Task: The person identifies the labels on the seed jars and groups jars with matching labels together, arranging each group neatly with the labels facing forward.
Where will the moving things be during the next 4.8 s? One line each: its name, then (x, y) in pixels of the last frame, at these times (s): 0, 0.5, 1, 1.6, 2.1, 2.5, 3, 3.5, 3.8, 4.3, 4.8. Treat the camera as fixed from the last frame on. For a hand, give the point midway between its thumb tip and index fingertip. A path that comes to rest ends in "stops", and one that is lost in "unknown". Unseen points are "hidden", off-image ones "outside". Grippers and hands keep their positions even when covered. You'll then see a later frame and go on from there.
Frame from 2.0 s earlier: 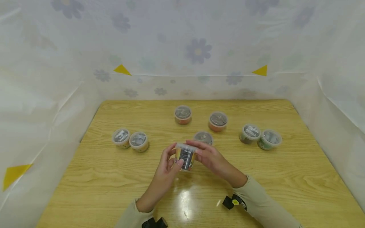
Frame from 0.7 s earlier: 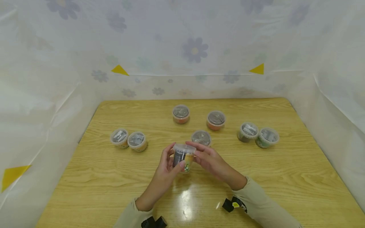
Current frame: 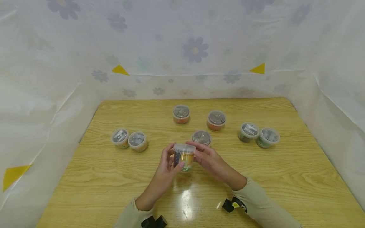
seed jar with yellow label: (184, 157) (184, 157) (184, 156) (184, 157) (184, 154) (183, 154) (183, 154) (182, 154) (180, 153) (173, 148) (165, 144)
left hand: (182, 152) (183, 152) (181, 151) (183, 151) (180, 149) (183, 151) (180, 150) (182, 152) (179, 152) (172, 149) (162, 144)
right hand: (192, 147) (191, 148) (193, 147) (191, 147) (194, 145) (192, 146) (192, 146) (190, 148) (189, 148) (181, 146) (172, 143)

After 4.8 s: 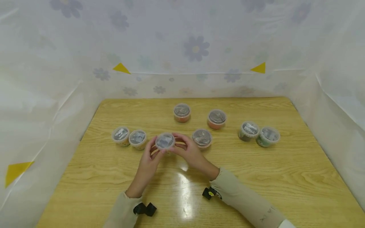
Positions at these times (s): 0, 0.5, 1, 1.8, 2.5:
seed jar with yellow label: (165, 142) (161, 141) (158, 141) (155, 139) (155, 139)
left hand: (162, 143) (158, 141) (156, 140) (153, 138) (153, 145)
right hand: (173, 141) (169, 140) (166, 139) (162, 137) (164, 136)

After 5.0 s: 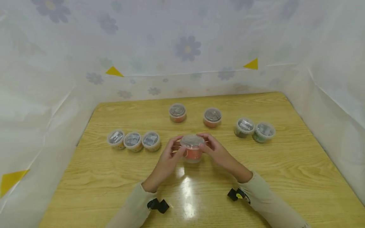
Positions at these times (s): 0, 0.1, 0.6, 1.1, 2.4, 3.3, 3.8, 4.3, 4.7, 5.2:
seed jar with red label: (192, 148) (192, 148) (191, 147) (189, 144) (181, 139) (178, 139) stops
left hand: (186, 142) (185, 142) (185, 141) (185, 141) (177, 141) (175, 140) (174, 140) (178, 146) (187, 141) (207, 130)
right hand: (200, 140) (199, 140) (203, 138) (198, 140) (190, 138) (186, 137) (186, 137) (198, 133) (214, 123) (223, 113)

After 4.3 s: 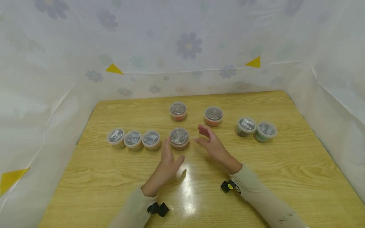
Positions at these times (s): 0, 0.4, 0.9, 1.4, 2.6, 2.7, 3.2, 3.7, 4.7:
seed jar with red label: (213, 116) (213, 116) (213, 116) (213, 117) (213, 118) (212, 118) (207, 123) (205, 127) (205, 130)
left hand: (178, 146) (187, 141) (208, 130) (214, 122) (211, 118) (210, 119) (204, 121) (200, 124) (203, 125)
right hand: (199, 132) (215, 122) (224, 112) (223, 110) (223, 114) (222, 115) (218, 121) (216, 121) (214, 125)

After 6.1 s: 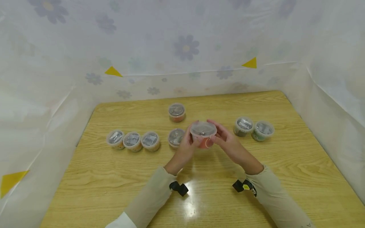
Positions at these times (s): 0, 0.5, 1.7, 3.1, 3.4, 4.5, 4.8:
left hand: (201, 128) (197, 126) (199, 138) (197, 140) (197, 142) (174, 114) (173, 112)
right hand: (211, 128) (216, 126) (212, 135) (208, 136) (208, 136) (202, 115) (196, 113)

